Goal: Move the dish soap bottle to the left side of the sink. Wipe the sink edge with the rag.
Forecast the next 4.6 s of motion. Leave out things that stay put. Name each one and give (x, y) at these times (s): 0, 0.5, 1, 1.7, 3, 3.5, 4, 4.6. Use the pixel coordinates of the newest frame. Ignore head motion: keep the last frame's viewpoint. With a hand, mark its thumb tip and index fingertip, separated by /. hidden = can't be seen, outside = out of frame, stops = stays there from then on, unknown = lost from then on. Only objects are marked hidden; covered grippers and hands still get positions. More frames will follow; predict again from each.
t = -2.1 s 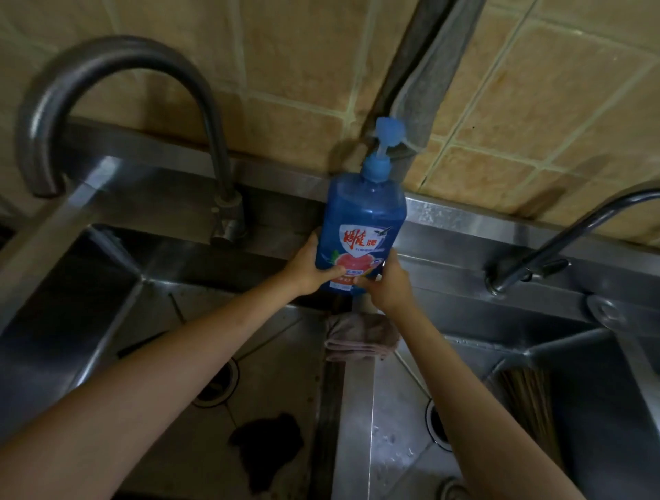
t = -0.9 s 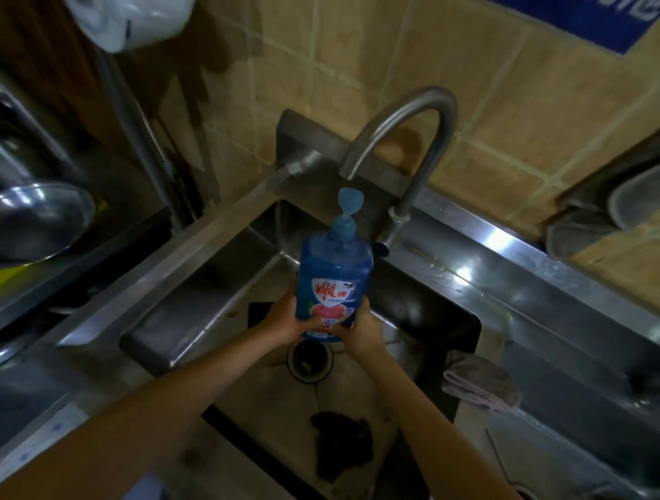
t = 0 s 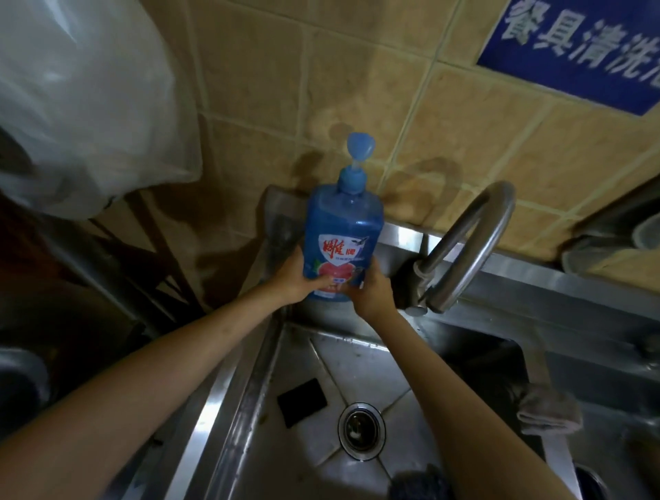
blue dish soap pump bottle: (342, 237) (325, 238) stops
folded brownish rag: (549, 410) (549, 410) (549, 410) (549, 410) (532, 366) (532, 352) (528, 344) (528, 351)
left hand: (337, 278)/(327, 241) (317, 276)/(306, 239) (307, 279)/(296, 240) (399, 368)/(373, 327) (465, 352)/(449, 314) (449, 347)/(434, 304) (398, 334)/(383, 314) (431, 360)/(420, 330)
right hand: (337, 281)/(357, 255) (322, 276)/(342, 254) (340, 293)/(367, 257) (499, 386)/(505, 374) (520, 377)/(546, 355) (519, 360)/(539, 339) (511, 352)/(537, 331) (528, 365)/(533, 337)

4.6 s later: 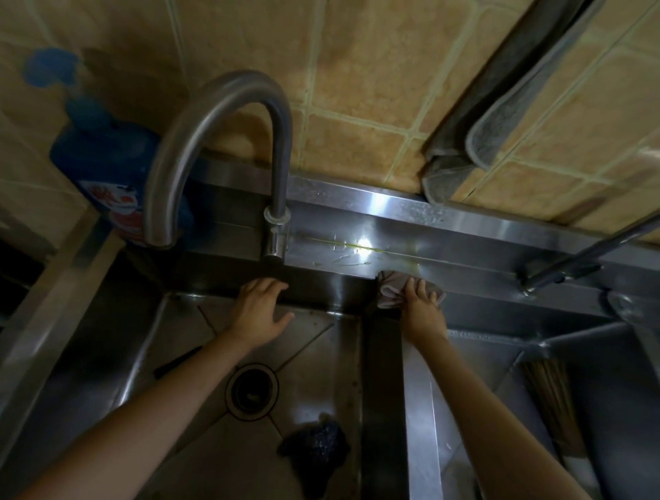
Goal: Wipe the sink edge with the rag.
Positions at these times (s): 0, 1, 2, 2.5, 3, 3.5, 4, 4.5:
folded brownish rag: (406, 291) (402, 287) (414, 275) (400, 267) (389, 267) (381, 262) (366, 259) (341, 257)
left hand: (294, 311)/(286, 282) (346, 286)/(348, 254) (390, 282)/(392, 259) (376, 277)/(387, 253) (343, 310)/(347, 285) (312, 304)/(313, 278) (257, 285)/(236, 243) (255, 278)/(248, 241)
right hand: (404, 305)/(412, 276) (418, 298)/(405, 273) (429, 286)/(439, 279) (420, 281)/(418, 254) (388, 283)/(391, 261) (378, 279)/(383, 256) (361, 276)/(366, 251) (318, 276)/(324, 246)

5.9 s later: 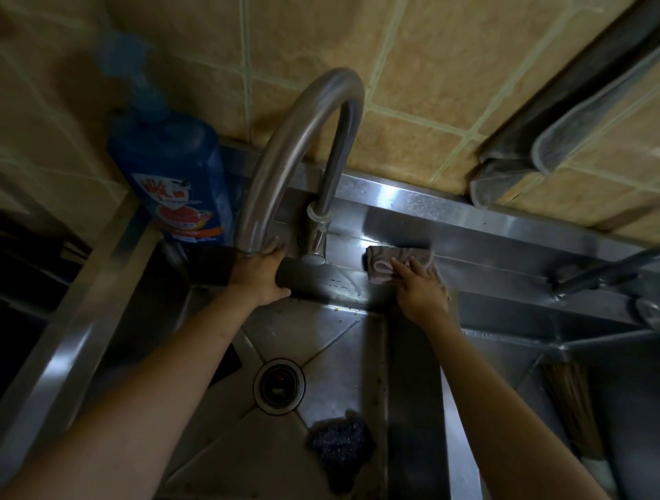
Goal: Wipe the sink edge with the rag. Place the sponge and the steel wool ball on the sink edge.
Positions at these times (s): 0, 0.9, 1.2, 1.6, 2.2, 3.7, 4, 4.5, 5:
folded brownish rag: (398, 264) (378, 283) (344, 330) (322, 359) (331, 374) stops
dark green sponge pad: (226, 364) (226, 364) (226, 364) (226, 364) (214, 362) (292, 324) (336, 314) (376, 271) (363, 255)
left hand: (290, 288)/(286, 240) (277, 297)/(280, 252) (255, 328)/(259, 292) (236, 358)/(231, 322) (205, 380)/(195, 349) (277, 339)/(273, 302) (318, 330)/(312, 301) (355, 287)/(348, 258) (346, 282)/(336, 246)
right hand: (400, 284)/(395, 258) (394, 299)/(386, 280) (360, 334)/(354, 319) (340, 357)/(332, 347) (284, 373)/(281, 343) (313, 340)/(318, 323) (353, 332)/(359, 315) (398, 295)/(397, 279) (383, 270)/(389, 256)

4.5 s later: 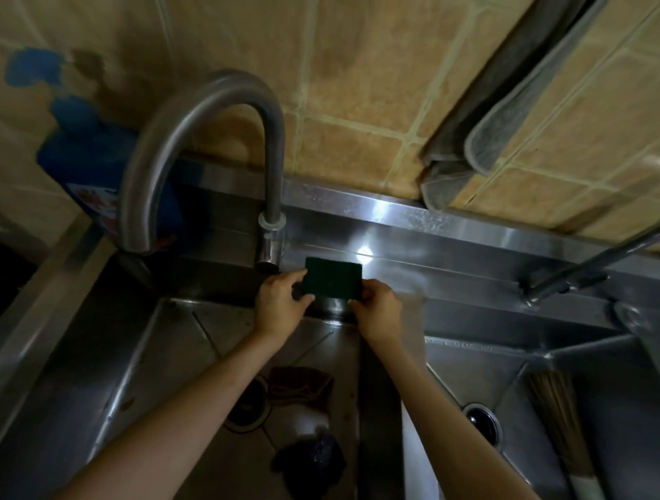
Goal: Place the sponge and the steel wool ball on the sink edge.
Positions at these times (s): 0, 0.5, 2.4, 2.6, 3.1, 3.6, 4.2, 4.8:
dark green sponge pad: (333, 278) (323, 263) (321, 257) stops
steel wool ball: (309, 465) (309, 465) (308, 469) (309, 471) (299, 451) (318, 360) (380, 293) (397, 283)
left hand: (311, 295)/(304, 266) (305, 291)/(295, 255) (274, 479)/(274, 450) (277, 480)/(274, 454) (276, 446)/(274, 431) (293, 360)/(285, 352) (362, 292)/(351, 286) (372, 295)/(370, 279)
right hand: (355, 302)/(355, 287) (342, 278)/(350, 263) (325, 474)/(330, 445) (319, 475)/(329, 442) (324, 457)/(328, 440) (331, 382)/(340, 351) (400, 299)/(409, 280) (411, 296)/(420, 267)

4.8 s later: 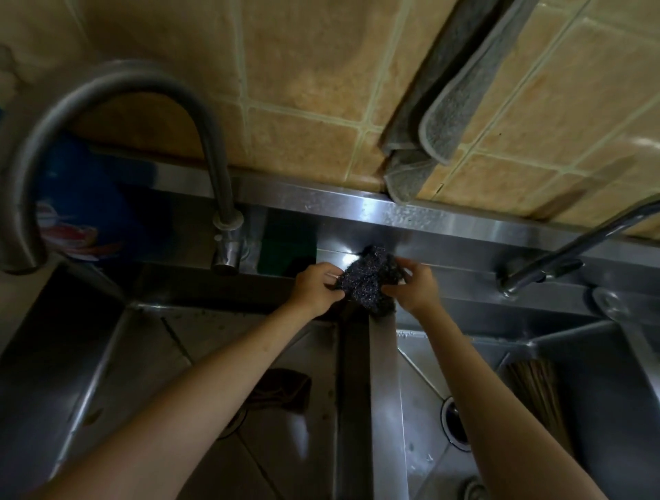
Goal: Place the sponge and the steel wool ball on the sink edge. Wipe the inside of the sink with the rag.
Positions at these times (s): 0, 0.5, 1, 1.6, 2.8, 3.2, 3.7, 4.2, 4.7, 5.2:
folded brownish rag: (280, 390) (280, 390) (280, 390) (273, 387) (289, 382) (284, 385) (283, 379) (238, 358) (194, 339) (175, 338)
left hand: (341, 293)/(340, 276) (328, 302)/(332, 279) (248, 365)/(252, 353) (174, 424)/(180, 393) (238, 392)/(236, 372) (251, 390)/(246, 388) (249, 382)/(246, 373) (196, 361)/(194, 350) (144, 375)/(141, 352) (61, 356)/(73, 336)
right hand: (382, 292)/(392, 262) (376, 300)/(384, 267) (322, 340)/(323, 305) (260, 407)/(261, 392) (283, 389)/(303, 375) (291, 391)/(294, 375) (289, 381)/(292, 362) (247, 357)/(248, 355) (191, 337)/(189, 335) (157, 337)/(158, 325)

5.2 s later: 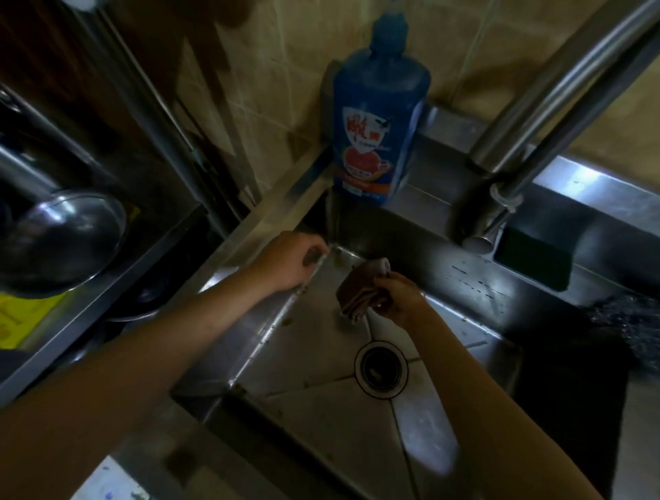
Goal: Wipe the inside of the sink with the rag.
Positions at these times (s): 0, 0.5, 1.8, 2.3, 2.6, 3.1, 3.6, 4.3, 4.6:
folded brownish rag: (364, 289) (343, 318) (349, 312) (353, 294) (356, 272) (324, 249) (318, 249) (321, 242) (319, 230)
left hand: (316, 264)/(326, 253) (290, 241)/(292, 215) (290, 242)/(295, 211) (288, 239)/(296, 209) (286, 236)/(296, 210) (283, 240)/(294, 212) (283, 241)/(294, 213) (275, 243)/(287, 212) (277, 243)/(287, 212)
right hand: (374, 282)/(373, 272) (345, 305)/(345, 302) (348, 323)/(346, 299) (350, 297)/(355, 285) (349, 265)/(356, 267) (343, 245)/(325, 238) (313, 244)/(312, 239) (312, 254)/(315, 232) (306, 245)/(320, 218)

